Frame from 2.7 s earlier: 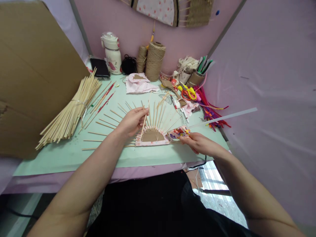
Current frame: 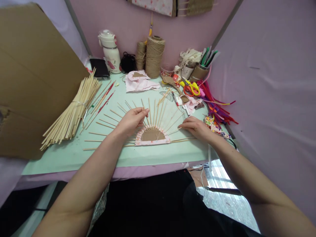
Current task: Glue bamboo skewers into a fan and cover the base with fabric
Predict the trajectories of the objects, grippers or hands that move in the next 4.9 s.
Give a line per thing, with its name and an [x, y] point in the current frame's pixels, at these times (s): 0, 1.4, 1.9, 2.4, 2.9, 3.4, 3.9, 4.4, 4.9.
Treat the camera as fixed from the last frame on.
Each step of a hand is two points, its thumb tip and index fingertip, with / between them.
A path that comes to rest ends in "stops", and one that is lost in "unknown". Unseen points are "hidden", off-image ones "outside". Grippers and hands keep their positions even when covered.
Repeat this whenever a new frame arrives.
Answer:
right hand: [153, 125]/[148, 128] [144, 131]/[138, 133] stops

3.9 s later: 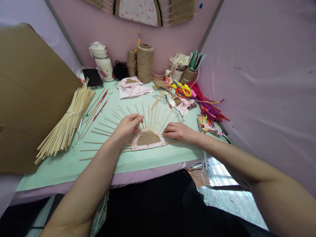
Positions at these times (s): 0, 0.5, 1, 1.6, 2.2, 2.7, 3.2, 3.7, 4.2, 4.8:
bamboo skewer: [157, 101] [157, 101] [157, 101] [157, 101] [157, 101] [157, 101] [157, 101] [157, 101] [155, 98] [144, 121]
left hand: [116, 114]/[110, 121] [116, 114]/[110, 121] [115, 114]/[110, 121] [115, 114]/[111, 122] [115, 114]/[111, 121] [115, 114]/[111, 122] [115, 114]/[111, 122] [115, 114]/[111, 122] [114, 114]/[111, 121] [118, 115]/[118, 124]
right hand: [138, 134]/[132, 136] [138, 133]/[133, 135] [138, 133]/[132, 135] [138, 134]/[132, 135] [138, 134]/[132, 135] [138, 134]/[132, 135] [141, 131]/[134, 132] [136, 98]/[134, 100] [130, 96]/[131, 98] [123, 114]/[123, 117]

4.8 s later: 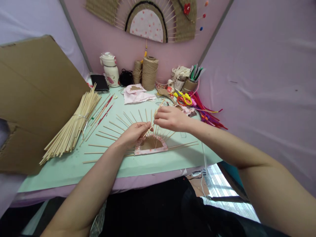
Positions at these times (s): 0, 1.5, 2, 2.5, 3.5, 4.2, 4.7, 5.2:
colorful patterned hot glue gun: hidden [212, 131] [185, 142] [175, 141] [173, 140] [173, 139] [174, 138] [214, 132]
bamboo skewer: [151, 128] [149, 138] [144, 137] [140, 136] [139, 135] [137, 134] [137, 136] [144, 138]
left hand: [123, 121]/[122, 130] [126, 128]/[123, 133] stops
right hand: [127, 120]/[126, 123] [186, 139]/[183, 135] [158, 150]/[166, 158] [149, 148]/[158, 158] [148, 146]/[158, 156] [147, 145]/[159, 153] [148, 144]/[160, 151] [184, 141]/[182, 135]

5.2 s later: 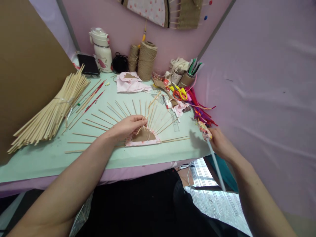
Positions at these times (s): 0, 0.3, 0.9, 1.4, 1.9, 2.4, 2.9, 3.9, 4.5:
colorful patterned hot glue gun: [203, 129] [198, 133] [191, 129] stops
bamboo skewer: [140, 128] [137, 132] [151, 133] [165, 131] [164, 130] [163, 131] [163, 132] [161, 131] [159, 129]
left hand: [118, 120]/[114, 125] [119, 120]/[114, 126] [126, 139]/[119, 143] [121, 127]/[116, 129] [120, 127]/[116, 130] [121, 127]/[116, 129] [120, 144]/[119, 137] [117, 139]/[115, 138] [116, 138]/[114, 136]
right hand: [175, 136]/[174, 130] [172, 136]/[169, 128] [128, 133]/[120, 132] [143, 128]/[138, 131] [144, 128]/[138, 130] [142, 130]/[135, 132] [142, 130]/[136, 132] [140, 126]/[134, 128] [137, 126]/[132, 127]

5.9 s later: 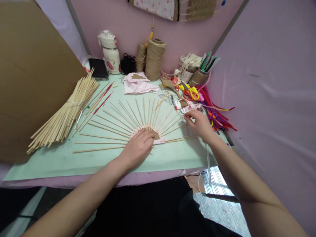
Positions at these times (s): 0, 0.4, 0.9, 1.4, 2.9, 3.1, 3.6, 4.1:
left hand: [122, 143]/[125, 144] [134, 126]/[134, 130] [142, 121]/[142, 121] [143, 121]/[143, 122] [119, 142]/[126, 146] [119, 142]/[127, 146] stops
right hand: [156, 117]/[153, 117] [161, 115]/[160, 116] [157, 115]/[158, 118] [156, 117]/[157, 119] [142, 130]/[136, 134] [142, 130]/[136, 134] [139, 132]/[135, 135] [139, 132]/[135, 131]

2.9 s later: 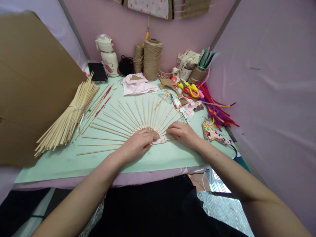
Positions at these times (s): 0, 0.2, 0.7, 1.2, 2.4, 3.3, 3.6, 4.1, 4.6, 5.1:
bamboo skewer: [170, 131] [170, 131] [170, 131] [170, 128] [182, 128] [182, 128] [182, 128] [175, 129] [171, 129] [170, 129]
left hand: [119, 142]/[127, 145] [119, 141]/[127, 145] [119, 142]/[128, 144] [120, 142]/[129, 144] [131, 121]/[131, 126] [141, 120]/[144, 120] [142, 120]/[143, 119] [122, 131]/[121, 135] [120, 140]/[129, 142] [120, 141]/[131, 141]
right hand: [142, 129]/[136, 133] [142, 129]/[136, 133] [139, 131]/[135, 134] [139, 130]/[135, 130] [156, 115]/[153, 116] [157, 116]/[159, 118] [156, 115]/[160, 118] [143, 130]/[138, 131] [141, 133]/[135, 134] [140, 134]/[135, 134]

